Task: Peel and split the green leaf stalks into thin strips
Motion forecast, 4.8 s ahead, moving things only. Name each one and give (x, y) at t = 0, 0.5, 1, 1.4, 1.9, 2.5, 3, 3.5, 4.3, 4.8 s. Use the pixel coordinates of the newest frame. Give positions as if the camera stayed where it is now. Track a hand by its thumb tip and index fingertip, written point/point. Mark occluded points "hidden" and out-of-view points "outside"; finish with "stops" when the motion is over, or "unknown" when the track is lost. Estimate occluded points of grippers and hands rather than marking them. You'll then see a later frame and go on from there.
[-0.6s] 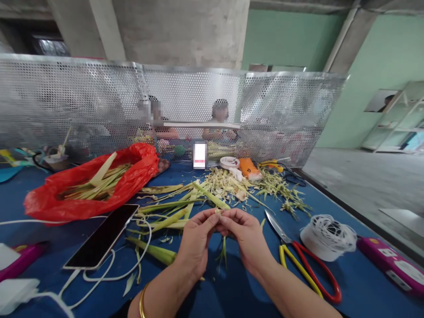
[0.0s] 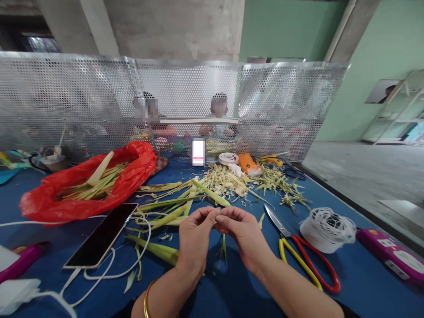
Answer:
woven green leaf figure: (223, 240) (223, 240) (223, 240) (233, 227) (216, 206) (226, 206) (223, 203) (218, 206) (232, 207) (230, 210)
small pale leaf piece: (217, 212) (235, 197) (247, 194) (243, 193) (239, 193) (237, 199) (232, 203) (226, 207) hidden hidden
thin white thread: hidden (224, 209) (235, 242) (246, 276) stops
left hand: (217, 210)/(217, 212) (216, 207)/(215, 205) (265, 287)/(278, 286) (230, 224)/(222, 238) (221, 207)/(218, 211) (230, 210)/(225, 209) (228, 205)/(227, 200) (226, 205)/(223, 200) (236, 214)/(239, 212) (236, 221)/(237, 212)
right hand: (216, 217)/(219, 217) (235, 200)/(238, 204) (248, 191)/(249, 194) (245, 193)/(246, 197) (241, 193)/(243, 197) (238, 199)/(241, 205) (235, 205)/(237, 208) (230, 208)/(232, 211) (238, 205)/(240, 209) (235, 208)/(237, 211)

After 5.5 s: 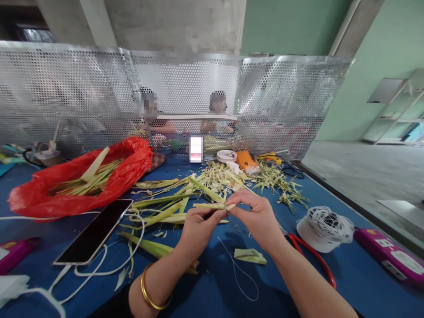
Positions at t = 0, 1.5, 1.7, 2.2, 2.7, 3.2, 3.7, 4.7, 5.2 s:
left hand: (229, 212)/(232, 210) (229, 213)/(233, 224) (225, 211)/(229, 220) (219, 206)/(221, 209) (220, 207)/(221, 209) (221, 208)/(223, 211) (222, 211)/(224, 214) (223, 211)/(228, 218) (222, 212)/(224, 220)
right hand: (229, 207)/(226, 210) (230, 206)/(235, 195) (228, 204)/(234, 195) (225, 206)/(223, 209) (227, 207)/(223, 210) (228, 209)/(224, 212) (224, 205)/(225, 209) (226, 205)/(232, 215) (224, 207)/(225, 211)

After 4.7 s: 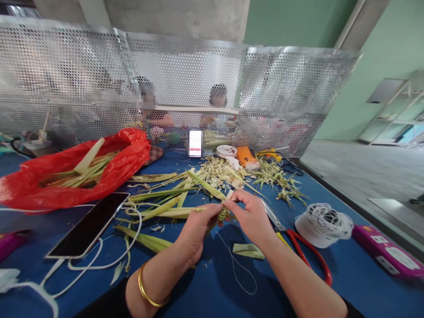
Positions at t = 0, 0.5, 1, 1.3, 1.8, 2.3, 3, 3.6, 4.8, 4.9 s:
woven green leaf figure: (222, 211) (221, 207) (222, 209) (221, 208) (220, 208) (206, 202) (222, 211) (203, 201) (214, 204) (214, 205)
thin white thread: (238, 268) (238, 268) (238, 268) (238, 268) (238, 268) (237, 269) (230, 254) (215, 204) (223, 200) (221, 201)
left hand: (223, 207)/(228, 214) (222, 207)/(223, 215) (226, 207)/(228, 209) (225, 207)/(228, 210) (226, 206)/(227, 213) (210, 193)/(210, 197) (223, 210)/(227, 212) (209, 193)/(212, 196) (218, 199)/(216, 202) (218, 200)/(216, 203)
right hand: (226, 201)/(232, 210) (224, 203)/(225, 206) (224, 201)/(225, 208) (224, 203)/(224, 206) (225, 201)/(224, 206) (222, 238)/(221, 238) (229, 194)/(228, 198) (222, 200)/(225, 210) (229, 198)/(231, 205) (229, 199)/(228, 205)

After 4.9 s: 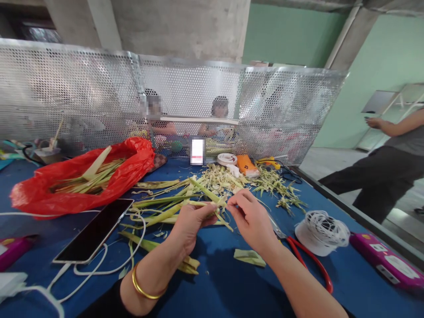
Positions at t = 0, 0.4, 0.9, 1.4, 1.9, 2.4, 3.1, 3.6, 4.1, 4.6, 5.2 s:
woven green leaf figure: (216, 211) (222, 221) (226, 221) (210, 204) (214, 209) (227, 220) (224, 214) (211, 206) (213, 212) (226, 229) (212, 207)
thin white thread: (223, 207) hidden hidden hidden hidden hidden hidden hidden hidden (230, 217) hidden
left hand: (220, 206)/(218, 209) (227, 223)/(228, 223) (230, 224)/(232, 223) (218, 202)/(217, 204) (222, 213)/(224, 214) (228, 223)/(234, 223) (227, 216)/(230, 215) (218, 206)/(218, 207) (221, 210)/(220, 211) (230, 234)/(229, 237) (219, 204)/(216, 205)
right hand: (231, 205)/(229, 211) (227, 210)/(227, 214) (226, 215)/(231, 220) (225, 211)/(224, 219) (226, 211)/(224, 219) (229, 205)/(233, 214) (226, 210)/(230, 217) (225, 215)/(224, 223) (223, 218)/(223, 227) (230, 208)/(236, 217) (226, 214)/(232, 221)

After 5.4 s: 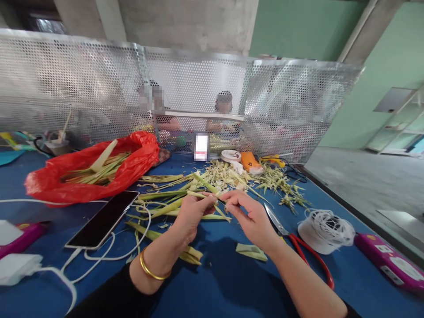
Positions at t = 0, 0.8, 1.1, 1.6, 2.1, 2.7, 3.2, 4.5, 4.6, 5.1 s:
woven green leaf figure: (212, 202) (220, 210) (232, 226) (220, 202) (215, 204) (215, 209) (224, 245) (211, 238) stops
thin white thread: hidden hidden (233, 211) hidden hidden (223, 206) hidden hidden hidden hidden
left hand: (220, 197)/(217, 200) (229, 208)/(224, 208) (240, 231)/(235, 229) (226, 201)/(223, 200) (224, 203)/(222, 203) (216, 210)/(215, 210) (219, 253)/(226, 242) (216, 223)/(208, 234) (218, 217)/(213, 232) (217, 228)/(217, 226)
right hand: (230, 206)/(230, 214) (231, 205)/(229, 214) (234, 200)/(238, 208) (231, 209)/(236, 216) (228, 207)/(227, 216) (230, 202)/(227, 209) (226, 226)/(228, 233) (217, 229)/(217, 236) (218, 228)/(218, 236) (219, 222)/(225, 230)

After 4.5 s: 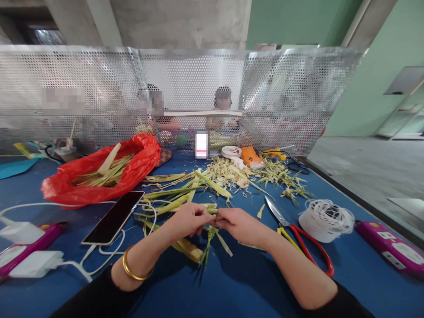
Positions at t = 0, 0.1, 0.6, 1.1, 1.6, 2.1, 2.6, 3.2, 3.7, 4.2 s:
left hand: (216, 217)/(210, 227) (219, 211)/(214, 225) (218, 222)/(219, 220) (221, 218)/(216, 220) (218, 216)/(213, 216) (213, 219)/(215, 221) (215, 217)/(215, 220) (212, 214)/(211, 218) (204, 212)/(203, 216) (213, 210)/(210, 215)
right hand: (218, 222)/(219, 229) (219, 222)/(219, 229) (220, 216)/(226, 223) (222, 218)/(216, 215) (223, 226)/(227, 228) (223, 215)/(216, 213) (222, 219)/(209, 218) (227, 221)/(223, 225) (226, 218)/(227, 225) (217, 215)/(219, 219)

